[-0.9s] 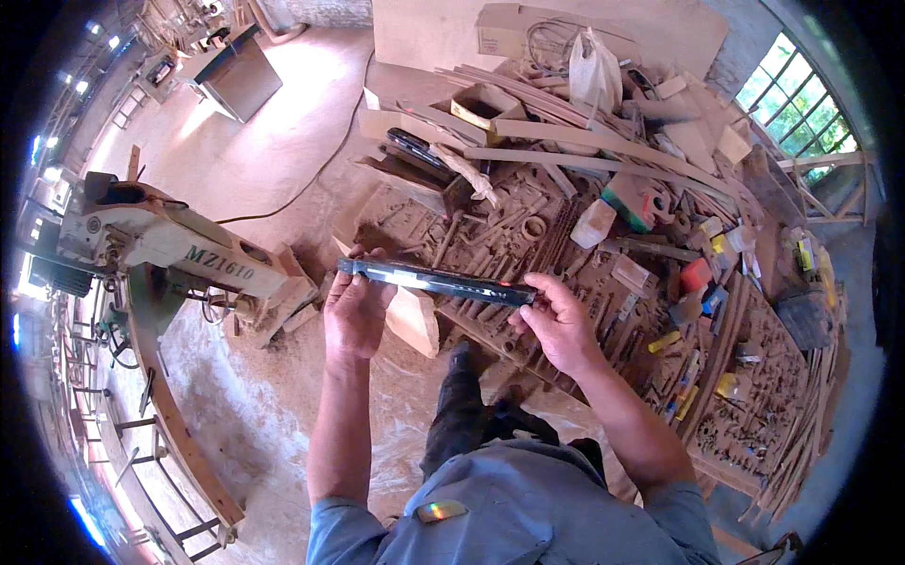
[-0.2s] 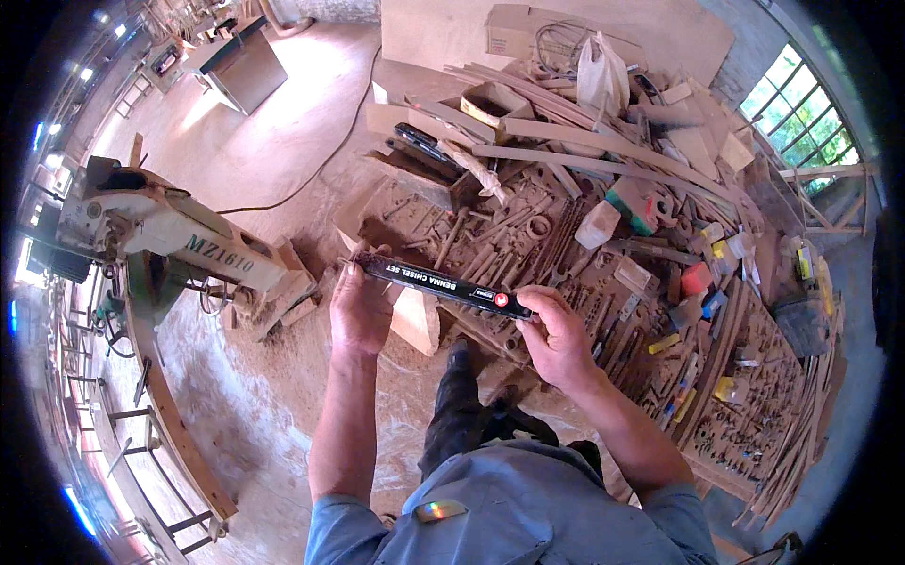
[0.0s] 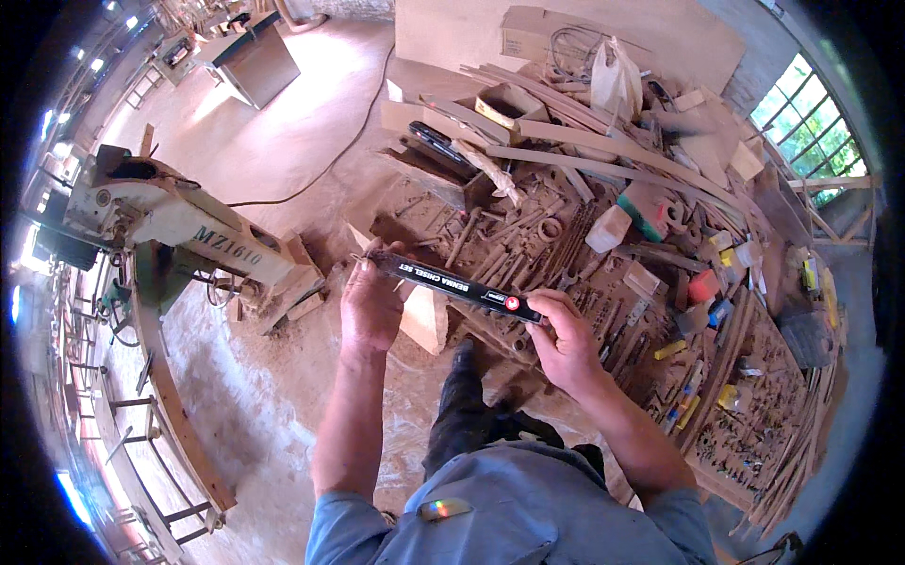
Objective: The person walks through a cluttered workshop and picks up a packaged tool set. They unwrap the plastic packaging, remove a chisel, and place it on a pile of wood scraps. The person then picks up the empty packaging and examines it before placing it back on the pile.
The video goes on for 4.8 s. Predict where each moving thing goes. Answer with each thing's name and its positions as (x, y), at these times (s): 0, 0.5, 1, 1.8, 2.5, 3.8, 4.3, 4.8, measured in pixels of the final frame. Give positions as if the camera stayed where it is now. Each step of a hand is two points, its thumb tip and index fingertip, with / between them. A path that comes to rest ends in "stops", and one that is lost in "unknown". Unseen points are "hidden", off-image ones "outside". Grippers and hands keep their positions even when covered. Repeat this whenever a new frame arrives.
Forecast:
long black chisel set package: (458, 287) (452, 290) (451, 309) (476, 310) (488, 300) (486, 315) (493, 310) (494, 307)
left hand: (365, 261)/(381, 240) (366, 263)/(379, 244) (384, 250)/(403, 239) (449, 252)/(471, 252) (473, 273)/(490, 268) (437, 222)/(449, 221) (448, 256)/(476, 262) (461, 266)/(486, 275)
right hand: (531, 327)/(529, 301) (529, 332)/(528, 307) (516, 349)/(497, 342) (498, 368)/(485, 367) (502, 366)/(496, 354) (511, 383)/(504, 370) (514, 380)/(506, 369) (514, 373)/(507, 361)

